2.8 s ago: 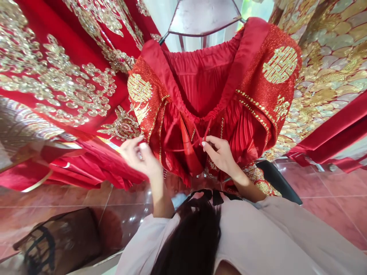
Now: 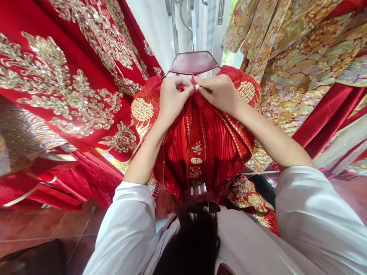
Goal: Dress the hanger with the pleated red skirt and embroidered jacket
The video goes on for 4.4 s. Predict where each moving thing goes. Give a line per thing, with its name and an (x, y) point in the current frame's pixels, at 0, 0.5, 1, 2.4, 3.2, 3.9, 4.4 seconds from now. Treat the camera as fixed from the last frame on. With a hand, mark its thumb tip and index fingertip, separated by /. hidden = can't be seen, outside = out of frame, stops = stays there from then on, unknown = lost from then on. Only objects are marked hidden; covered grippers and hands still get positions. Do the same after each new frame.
pleated red skirt: (197, 134) (196, 133) (197, 132) (196, 133) (197, 131) (199, 124) (200, 118)
left hand: (199, 82)/(193, 90) (194, 93)/(193, 94) (187, 94)/(186, 93) (170, 86)/(165, 79) (155, 68)/(148, 91) (165, 83)/(152, 91) (201, 150)/(197, 141)
right hand: (195, 91)/(192, 90) (191, 95)/(192, 99) (203, 92)/(208, 94) (235, 76)/(236, 64) (235, 76)/(245, 86) (236, 83)/(241, 87) unknown

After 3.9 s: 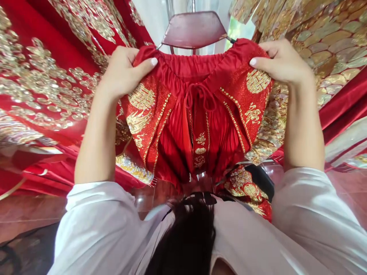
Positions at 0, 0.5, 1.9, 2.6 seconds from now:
red jacket with gold embroidery: (247, 189) (247, 189) (209, 172) (139, 169)
left hand: (157, 62)/(141, 74) (199, 143)/(196, 134) (179, 170)/(175, 158) (122, 165)/(129, 157)

